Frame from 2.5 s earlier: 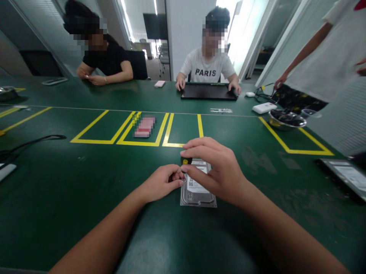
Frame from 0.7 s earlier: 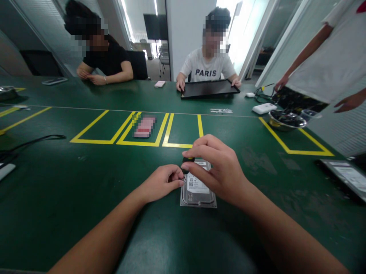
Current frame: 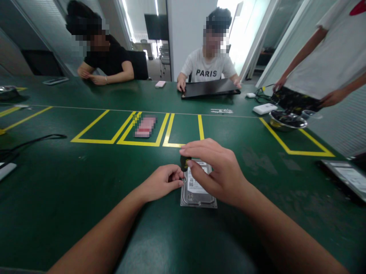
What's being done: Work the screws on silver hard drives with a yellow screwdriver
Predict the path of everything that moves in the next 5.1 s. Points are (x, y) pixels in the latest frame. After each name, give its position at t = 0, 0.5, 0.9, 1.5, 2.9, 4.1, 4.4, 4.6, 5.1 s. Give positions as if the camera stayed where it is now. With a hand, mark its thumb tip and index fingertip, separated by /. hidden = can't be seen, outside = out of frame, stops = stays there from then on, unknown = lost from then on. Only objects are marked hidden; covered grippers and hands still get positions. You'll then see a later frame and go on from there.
yellow and black screwdriver: (185, 164) (184, 164) (184, 164) (186, 163) (186, 165) (187, 162) (187, 161) (188, 160) (193, 160)
right hand: (190, 165)/(180, 157) (190, 166)/(181, 158) (190, 165)/(181, 158) (190, 163)/(183, 157) (190, 162)/(185, 158) (190, 163)/(183, 157) (189, 165)/(183, 152) (187, 166)/(184, 151) (188, 167)/(188, 161)

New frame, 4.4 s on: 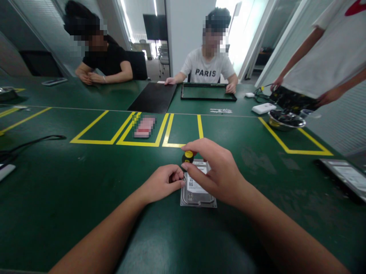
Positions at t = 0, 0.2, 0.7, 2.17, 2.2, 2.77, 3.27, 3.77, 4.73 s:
yellow and black screwdriver: (187, 161) (187, 161) (192, 161) (239, 170) (239, 170) (242, 170) stops
left hand: (185, 182)/(181, 180) (185, 182)/(182, 180) (185, 184)/(182, 176) (186, 185)/(183, 176) (186, 185)/(183, 176) (186, 185)/(183, 176) (186, 185)/(184, 176) (180, 179)/(176, 171) (84, 162)/(80, 157)
right hand: (189, 165)/(182, 152) (187, 166)/(183, 151) (188, 167)/(188, 161) (245, 189)/(235, 186) (246, 189)/(235, 186) (225, 197)/(218, 170) (218, 212)/(206, 175) stops

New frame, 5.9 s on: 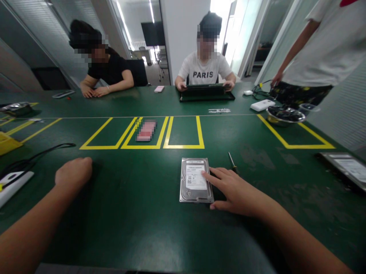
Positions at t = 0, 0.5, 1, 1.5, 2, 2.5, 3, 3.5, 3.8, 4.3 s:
small metal screw: hidden (89, 164) (114, 157) (192, 187) (208, 174) (205, 175) (206, 174) (209, 177) hidden hidden
left hand: (92, 168)/(90, 171) (90, 164)/(86, 166) (113, 158)/(111, 159) (190, 187)/(193, 187) (207, 173)/(209, 171) (204, 174)/(205, 175) (203, 175)/(205, 175) (205, 179)/(208, 179) (203, 179)/(207, 178) (209, 178)/(210, 180)

